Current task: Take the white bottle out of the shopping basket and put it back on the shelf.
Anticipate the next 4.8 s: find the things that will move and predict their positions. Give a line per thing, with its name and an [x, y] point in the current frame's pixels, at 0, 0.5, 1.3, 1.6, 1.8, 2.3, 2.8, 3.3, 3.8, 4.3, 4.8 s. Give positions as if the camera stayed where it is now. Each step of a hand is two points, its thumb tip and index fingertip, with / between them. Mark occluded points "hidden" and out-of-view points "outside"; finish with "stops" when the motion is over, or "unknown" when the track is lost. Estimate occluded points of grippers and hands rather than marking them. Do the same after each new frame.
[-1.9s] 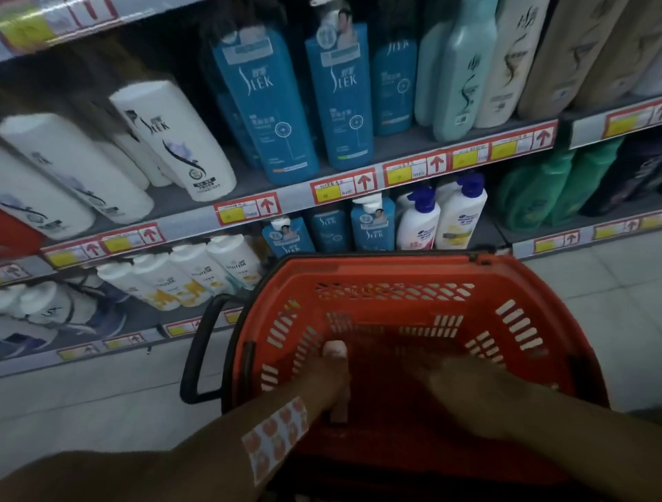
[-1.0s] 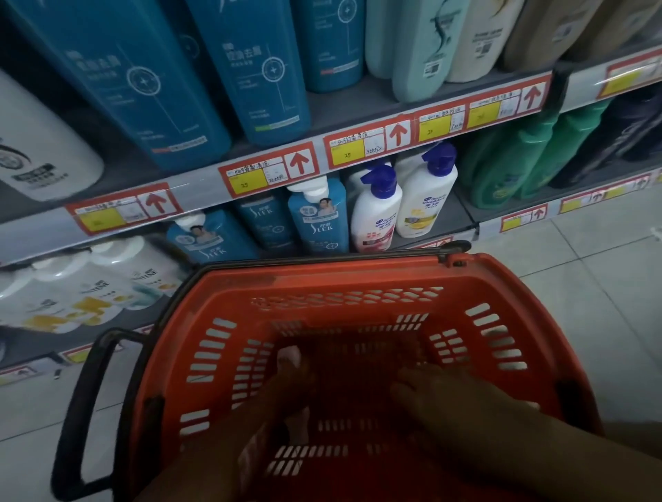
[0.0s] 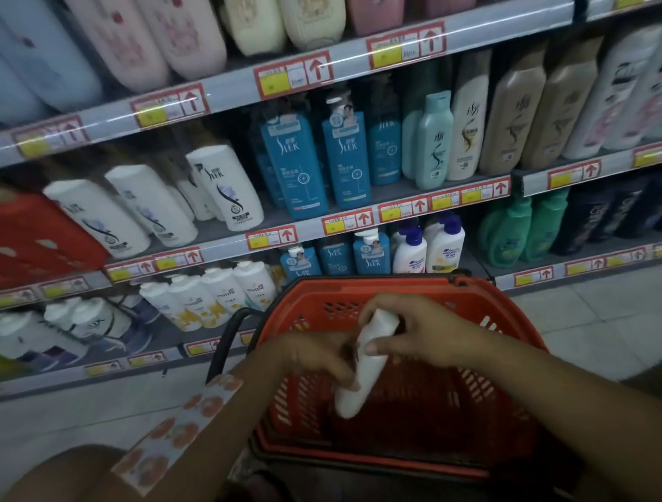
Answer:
white shampoo bottle: [366, 363] [398, 353] [339, 266] [292, 127] outside outside outside hidden outside outside outside
left hand: [359, 389]/[383, 355] [381, 321]/[423, 352] [319, 251]/[359, 265] [269, 120]/[331, 142] outside/[310, 38] outside outside unknown
right hand: [363, 348]/[361, 324] [362, 282]/[398, 294] [335, 188]/[330, 199] outside/[265, 4] outside unknown

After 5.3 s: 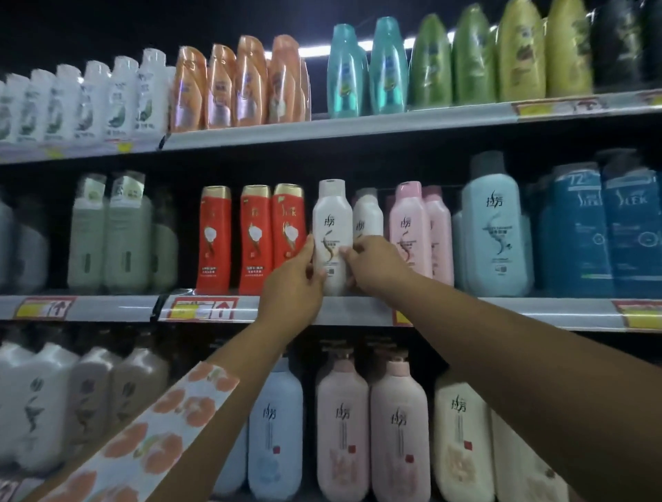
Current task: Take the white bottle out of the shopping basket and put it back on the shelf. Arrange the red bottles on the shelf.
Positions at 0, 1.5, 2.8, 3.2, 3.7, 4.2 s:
white shampoo bottle: [332, 238] [321, 239] [293, 246] stops
left hand: [323, 265]/[309, 228] [305, 279]/[319, 260] [227, 273]/[204, 259] [230, 263]/[209, 238] [261, 268]/[249, 262] [261, 268]/[247, 263]
right hand: [341, 244]/[344, 254] [342, 266]/[348, 267] [248, 278]/[253, 266] [248, 271]/[253, 257] [259, 269]/[262, 252] [253, 278]/[262, 258]

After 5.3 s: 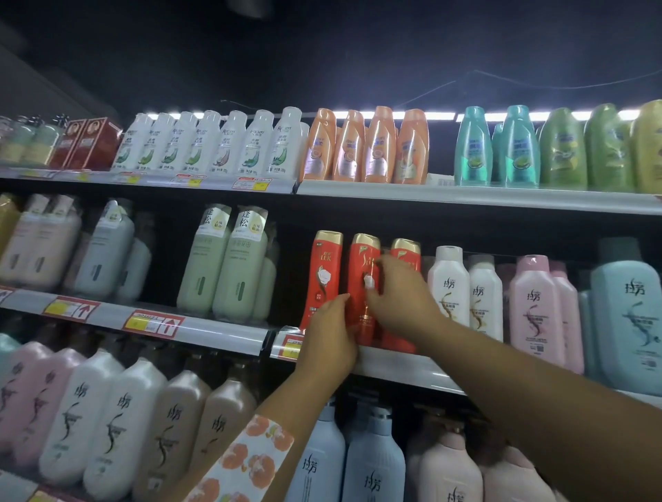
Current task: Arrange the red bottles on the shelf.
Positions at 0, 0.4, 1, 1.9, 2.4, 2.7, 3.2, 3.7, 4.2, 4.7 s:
white shampoo bottle: [449, 290] [449, 290] [449, 290] [449, 290] [449, 290] [449, 290] [449, 290] [449, 290] [449, 290] [455, 304]
left hand: [353, 321]/[351, 289] [376, 361]/[371, 318] [385, 380]/[371, 321] [391, 386]/[370, 319] [422, 396]/[415, 321] [422, 399]/[417, 324] [425, 396]/[413, 321] [425, 395]/[412, 321] [464, 357]/[451, 314] [482, 368]/[462, 315]
right hand: [370, 281]/[371, 269] [358, 260]/[369, 239] [357, 249]/[367, 235] [366, 242]/[373, 222] [404, 256]/[410, 232] [400, 255]/[405, 241] [397, 257]/[401, 239] [398, 253]/[404, 234] [449, 234]/[458, 223] [447, 256]/[446, 243]

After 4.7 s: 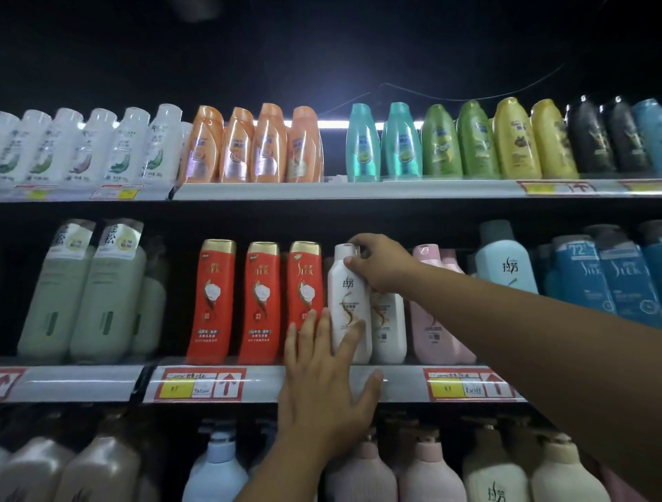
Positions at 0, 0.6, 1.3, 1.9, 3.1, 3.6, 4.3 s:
left hand: [380, 368]/[361, 314] [380, 374]/[362, 312] [371, 372]/[337, 306] [348, 372]/[317, 314] [331, 383]/[309, 324] [329, 385]/[302, 323] [333, 380]/[311, 338]
right hand: [345, 254]/[346, 241] [357, 256]/[351, 244] [365, 244]/[365, 231] [294, 245]/[305, 242] [292, 246]/[317, 254] [286, 242]/[314, 252] [300, 236]/[322, 243]

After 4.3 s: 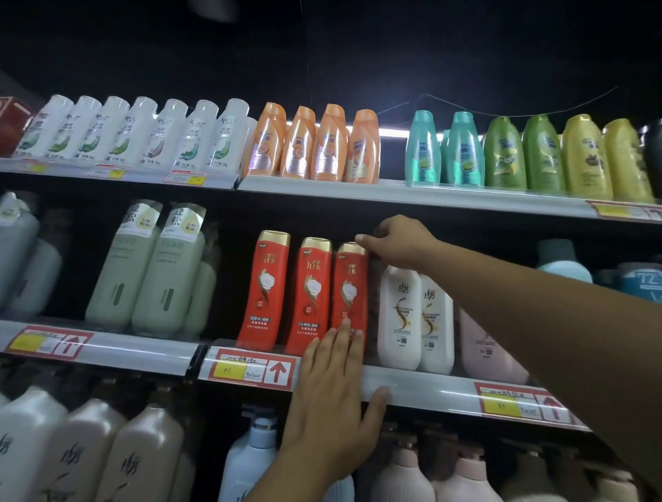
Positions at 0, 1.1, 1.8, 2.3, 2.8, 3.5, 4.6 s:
left hand: [385, 381]/[359, 337] [439, 385]/[403, 316] [432, 378]/[393, 313] [469, 394]/[450, 333] [461, 375]/[433, 323] [464, 376]/[434, 309] [460, 380]/[439, 321]
right hand: [355, 236]/[374, 245] [395, 248]/[403, 262] [393, 243]/[400, 257] [438, 250]/[444, 249] [416, 267]/[427, 260] [430, 254]/[426, 256] [450, 230]/[456, 237]

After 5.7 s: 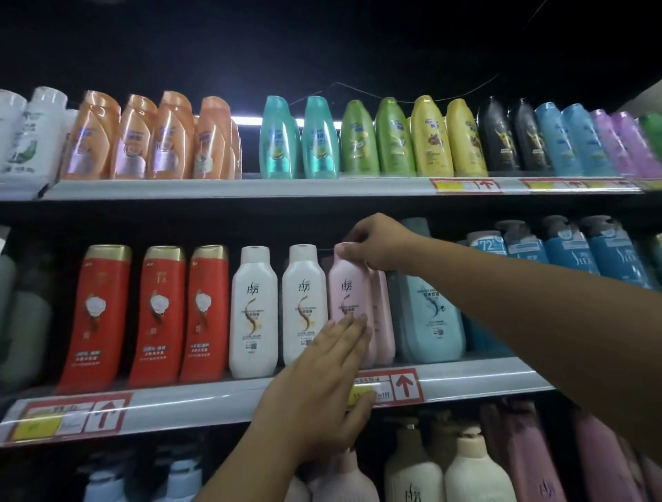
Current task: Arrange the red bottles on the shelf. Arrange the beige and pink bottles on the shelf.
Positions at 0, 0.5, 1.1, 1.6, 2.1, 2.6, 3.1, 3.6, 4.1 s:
beige pump bottle: [477, 472] [477, 472] [477, 472] [477, 472] [477, 472] [477, 472] [477, 472] outside outside
left hand: [377, 390]/[372, 323] [377, 391]/[375, 325] [378, 393]/[377, 327] [378, 393]/[374, 329] [432, 357]/[417, 296] [443, 434]/[417, 375] outside/[444, 482] outside outside
right hand: [335, 247]/[344, 251] [346, 246]/[349, 250] [345, 244]/[343, 248] [364, 238]/[359, 240] [453, 286]/[455, 270] [514, 461]/[493, 398] outside outside outside

